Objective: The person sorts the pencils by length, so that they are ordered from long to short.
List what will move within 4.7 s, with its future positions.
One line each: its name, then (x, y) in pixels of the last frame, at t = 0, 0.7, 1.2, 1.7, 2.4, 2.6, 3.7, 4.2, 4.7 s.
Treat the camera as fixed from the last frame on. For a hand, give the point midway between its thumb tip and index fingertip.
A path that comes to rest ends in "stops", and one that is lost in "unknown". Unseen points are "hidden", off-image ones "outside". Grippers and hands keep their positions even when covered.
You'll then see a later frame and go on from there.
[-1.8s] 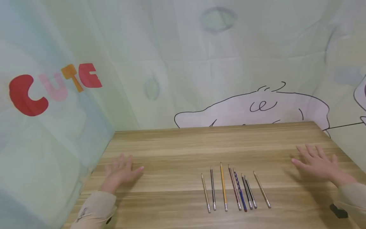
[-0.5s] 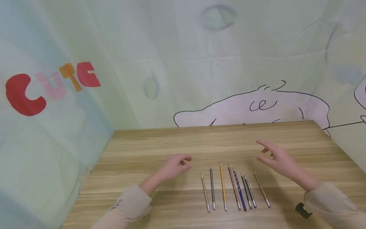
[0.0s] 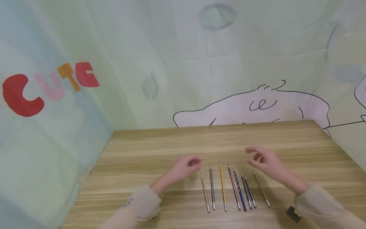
yellow pencil: (223, 186) (223, 186) (223, 186) (223, 186) (223, 186) (223, 186) (223, 187) (216, 174) (212, 161)
dark red striped pencil: (234, 187) (234, 187) (234, 187) (233, 187) (233, 187) (233, 187) (233, 187) (228, 176) (222, 165)
left hand: (194, 163) (210, 173) (214, 177) (215, 177) (217, 178) (217, 178) (219, 179) (210, 165) (204, 152)
right hand: (238, 155) (225, 167) (222, 173) (222, 175) (220, 176) (220, 176) (220, 175) (217, 165) (212, 154)

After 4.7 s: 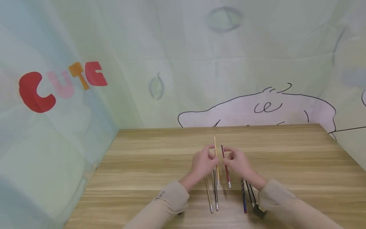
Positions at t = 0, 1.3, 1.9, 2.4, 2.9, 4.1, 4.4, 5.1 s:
yellow pencil: (217, 161) (210, 158) (191, 157) (184, 159) (182, 161) stops
dark red striped pencil: (226, 165) (217, 159) (203, 157) (193, 158) (189, 160) stops
left hand: (208, 152) (202, 149) (184, 149) (178, 151) (176, 153) stops
right hand: (216, 154) (208, 149) (194, 147) (185, 149) (182, 150) (180, 151) (180, 152) (179, 154)

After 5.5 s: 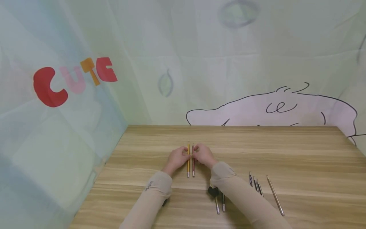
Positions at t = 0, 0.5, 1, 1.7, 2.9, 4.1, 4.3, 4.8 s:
left hand: (183, 152) (183, 152) (183, 152) (183, 151) (196, 152) (214, 168) (216, 171) (216, 175)
right hand: (186, 153) (186, 153) (186, 153) (186, 153) (210, 148) (236, 156) (239, 160) (241, 169)

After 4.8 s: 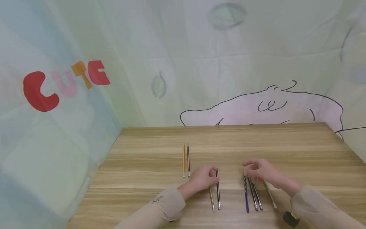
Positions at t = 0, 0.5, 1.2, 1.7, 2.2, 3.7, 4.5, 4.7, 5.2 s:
black striped pencil: (218, 188) (217, 188) (217, 187) (217, 187) (217, 187) (218, 181) (217, 170) (217, 169) (219, 165)
blue patterned pencil: (246, 192) (246, 192) (245, 190) (246, 191) (246, 190) (245, 186) (238, 174) (236, 171) (232, 166)
left hand: (211, 174) (211, 176) (212, 177) (213, 178) (213, 178) (213, 174) (213, 162) (212, 160) (213, 157)
right hand: (235, 167) (236, 175) (233, 178) (232, 179) (232, 179) (230, 174) (228, 164) (227, 162) (223, 156)

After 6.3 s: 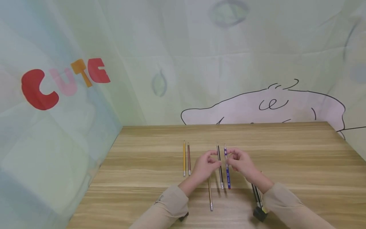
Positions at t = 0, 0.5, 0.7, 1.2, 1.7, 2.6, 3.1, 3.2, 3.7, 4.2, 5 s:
black striped pencil: (220, 165) (217, 164) (216, 162) (209, 157) (204, 154) (198, 156) (196, 157) stops
blue patterned pencil: (227, 166) (225, 164) (223, 162) (219, 158) (215, 155) (206, 154) (203, 157) stops
left hand: (213, 156) (210, 154) (208, 153) (202, 148) (197, 145) (192, 149) (191, 151) stops
right hand: (218, 156) (216, 154) (214, 152) (210, 148) (206, 145) (198, 145) (195, 148) stops

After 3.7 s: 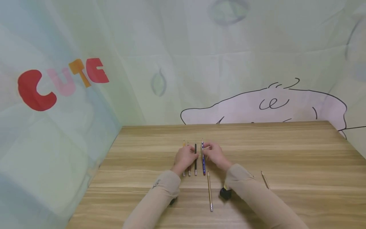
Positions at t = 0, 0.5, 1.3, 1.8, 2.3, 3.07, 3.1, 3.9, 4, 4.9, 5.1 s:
left hand: (190, 152) (190, 152) (189, 152) (190, 152) (190, 152) (189, 152) (189, 152) (189, 151) (189, 150) (190, 143) (191, 143)
right hand: (195, 149) (195, 149) (193, 151) (193, 152) (193, 152) (193, 152) (193, 152) (194, 151) (194, 150) (203, 143) (207, 143)

